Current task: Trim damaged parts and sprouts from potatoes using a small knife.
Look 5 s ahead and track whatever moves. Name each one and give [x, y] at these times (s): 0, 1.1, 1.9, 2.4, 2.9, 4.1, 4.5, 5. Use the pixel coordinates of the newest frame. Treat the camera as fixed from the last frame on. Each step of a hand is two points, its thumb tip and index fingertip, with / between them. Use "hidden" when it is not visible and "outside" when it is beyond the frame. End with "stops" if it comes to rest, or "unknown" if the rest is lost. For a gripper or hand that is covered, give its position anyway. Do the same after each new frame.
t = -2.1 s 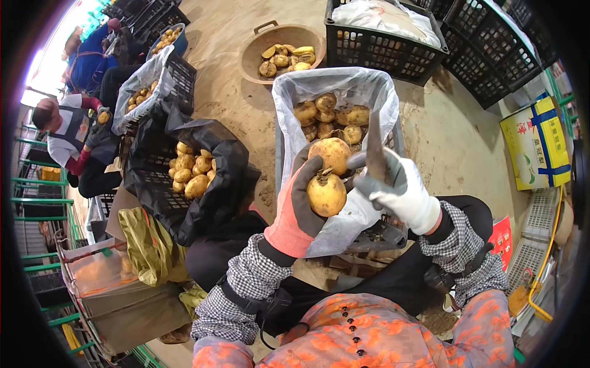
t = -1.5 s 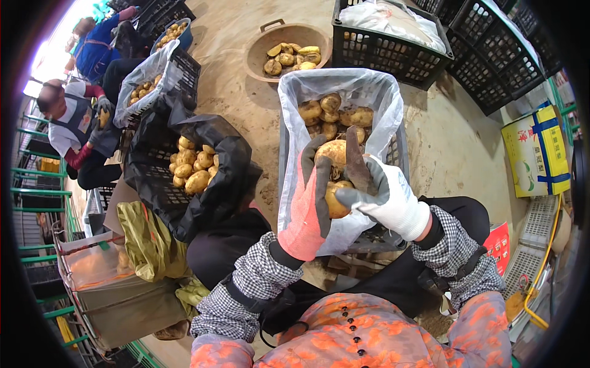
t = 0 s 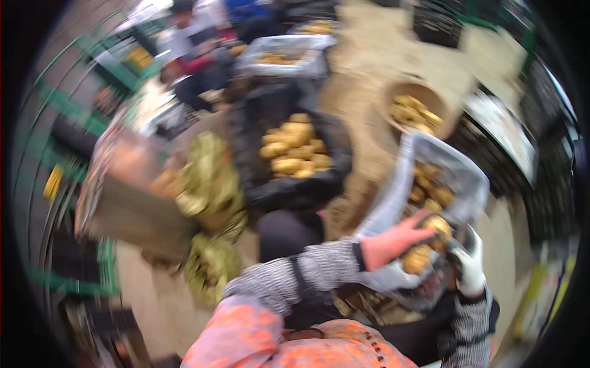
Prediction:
small knife with wooden handle: [454, 258] [525, 284] [531, 280] [448, 238] [442, 236] [437, 240] [436, 241] [429, 246]
smooth oval yellow potato: [446, 205] [446, 205] [450, 221] [444, 229] [437, 227] [433, 233] [434, 235] [432, 240]
left hand: [436, 231]/[438, 216] [394, 189]/[401, 175] [438, 224]/[443, 212] [429, 250]/[446, 196] [425, 248]/[438, 214] [423, 248]/[439, 217] [423, 249]/[440, 224] [418, 250]/[437, 227]
right hand: [450, 246]/[448, 226] [549, 264]/[543, 239] [544, 277]/[526, 277] [450, 251]/[443, 247] [439, 244]/[430, 254] [433, 247]/[432, 249] [430, 252]/[431, 249] [425, 256]/[427, 255]

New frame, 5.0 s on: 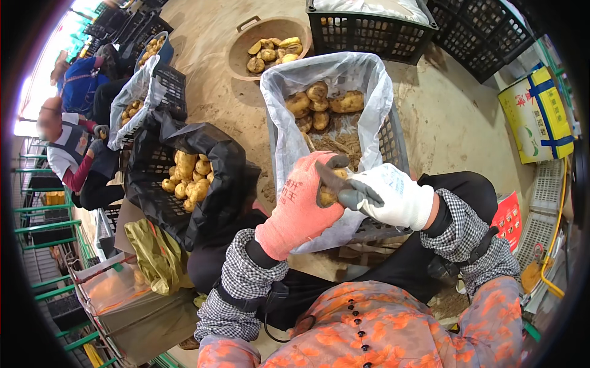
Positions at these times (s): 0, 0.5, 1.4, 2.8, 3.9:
small knife with wooden handle: [343, 187] [358, 156] [355, 166] [362, 162] [361, 165]
smooth oval yellow potato: [332, 187] [337, 165] [331, 168] [328, 163] [334, 175]
left hand: [337, 197]/[338, 160] [333, 183]/[330, 139] [338, 196]/[316, 143] [301, 152]/[317, 137] [339, 205]/[325, 142]
right hand: [343, 203]/[351, 194] [359, 157]/[357, 180] [353, 173]/[349, 192] [358, 156]/[358, 183] [357, 166]/[365, 192]

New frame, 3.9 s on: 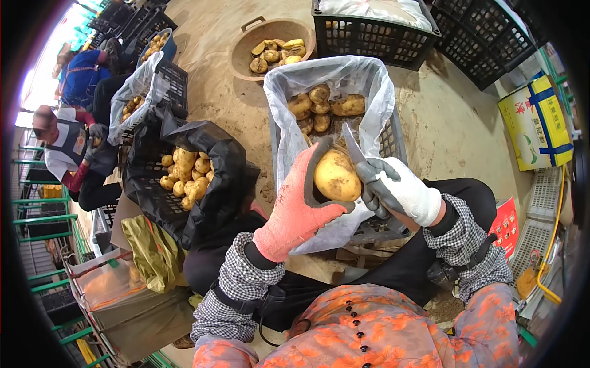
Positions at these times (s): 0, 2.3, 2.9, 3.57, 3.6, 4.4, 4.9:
small knife with wooden handle: [363, 167] [351, 176] [360, 166] [351, 175] [351, 176] [389, 182] [367, 162]
smooth oval yellow potato: [336, 176] [336, 137] stops
round muddy potato: [320, 94] [333, 173] [339, 168] [332, 177] [332, 177] [361, 162] [337, 171]
left hand: [340, 206]/[328, 143] [340, 197]/[324, 147] [339, 193]/[328, 142] [320, 159]/[325, 142] [319, 158]/[325, 143] [331, 171]/[334, 145] [345, 194]/[324, 140]
right hand: [359, 168]/[365, 194] [361, 196]/[358, 181] [359, 175]/[360, 190] [349, 179]/[356, 202] [346, 185]/[356, 205] [382, 145]/[371, 159] [364, 166]/[363, 186]

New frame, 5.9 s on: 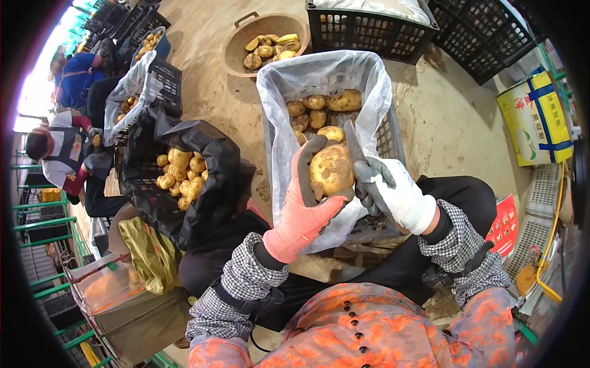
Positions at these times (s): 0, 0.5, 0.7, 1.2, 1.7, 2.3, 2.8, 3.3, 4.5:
small knife with wooden handle: [360, 164] [355, 167] [349, 181] [352, 177] [355, 169] [367, 150] [351, 175] [389, 191] [363, 201]
round muddy potato: [331, 171] [329, 179] [328, 185] [328, 184] [329, 181] [335, 182] [325, 177] [322, 194] [306, 195]
left hand: [344, 198]/[326, 144] [339, 198]/[331, 150] [337, 202]/[331, 155] [335, 201]/[328, 150] [339, 200]/[327, 150] [344, 209]/[327, 149] [339, 204]/[315, 145] [312, 180]/[318, 165] [285, 187]/[295, 170]
right hand: [359, 167]/[359, 189] [355, 180]/[359, 191] [347, 194]/[356, 187] [352, 195]/[350, 179] [351, 184]/[352, 192] [366, 161]/[363, 167] [353, 195]/[351, 183] [378, 161]/[370, 176] [373, 222]/[363, 194]

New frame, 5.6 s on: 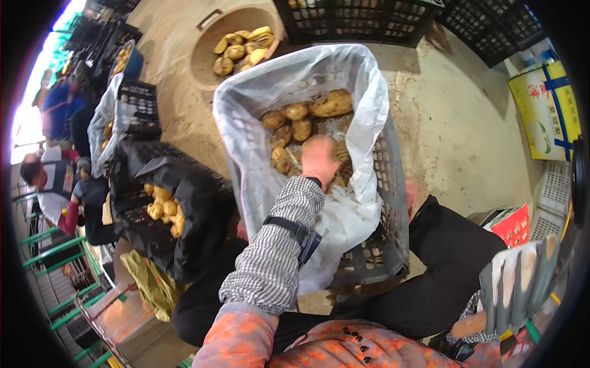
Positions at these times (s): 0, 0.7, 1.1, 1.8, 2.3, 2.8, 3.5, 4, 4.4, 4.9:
small knife with wooden handle: [516, 308] [516, 303] [520, 306] [506, 299] [450, 287] [351, 267] [349, 250] [537, 275] [522, 279] [456, 291]
smooth oval yellow potato: [314, 154] [314, 154] [309, 144] [318, 214] [242, 247] [296, 270] [194, 237] hidden hidden hidden
large mud-caked potato: [296, 110] [296, 110] [296, 110] [296, 110] [296, 110] [296, 110] [296, 110] [296, 110] [292, 111] [316, 219]
left hand: [335, 165]/[328, 140] [317, 172]/[313, 156] [337, 162]/[317, 138] [278, 196]/[322, 179] [197, 246]/[230, 219] [309, 292]/[253, 241] [178, 252]/[180, 220] [314, 177]/[302, 154] [301, 107]/[277, 100] [316, 272]/[290, 163]
right hand: [554, 244]/[525, 277] [562, 250]/[520, 301] [564, 244]/[533, 279] [552, 249]/[504, 292] [478, 242]/[434, 266] [342, 258]/[336, 264] [345, 259]/[336, 259] [562, 251]/[554, 240] [552, 260]/[542, 232] [465, 311]/[409, 297]

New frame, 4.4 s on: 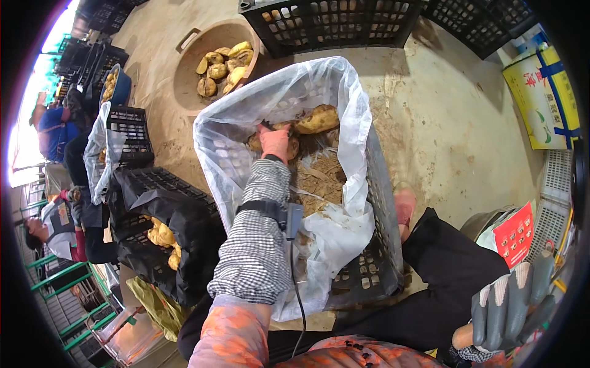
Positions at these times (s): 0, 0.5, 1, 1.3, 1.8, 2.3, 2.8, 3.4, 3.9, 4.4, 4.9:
small knife with wooden handle: [507, 327] [428, 346] [300, 295] [289, 286] [293, 295] [292, 292] [296, 294] [300, 294] [288, 298] [314, 291] [294, 291]
large mud-caked potato: [279, 129] [291, 272] [256, 299] [261, 290] [278, 288] [269, 286] [263, 290] [258, 300] [257, 297] [266, 303] [259, 300]
left hand: [287, 124]/[263, 118] [296, 314]/[263, 211] [279, 320]/[221, 257] [282, 308]/[233, 250] [290, 306]/[257, 254] [294, 306]/[244, 253] [280, 313]/[242, 248] [281, 319]/[227, 257] [279, 316]/[232, 259] [279, 321]/[249, 260] [283, 313]/[246, 265]
right hand: [543, 307]/[536, 279] [432, 367]/[384, 342] [300, 316]/[305, 310] [296, 304]/[307, 306] [310, 316]/[313, 310] [294, 311]/[310, 309] [300, 308]/[307, 311] [298, 307]/[294, 303] [292, 321]/[307, 310] [307, 306]/[305, 296] [297, 312]/[298, 300]

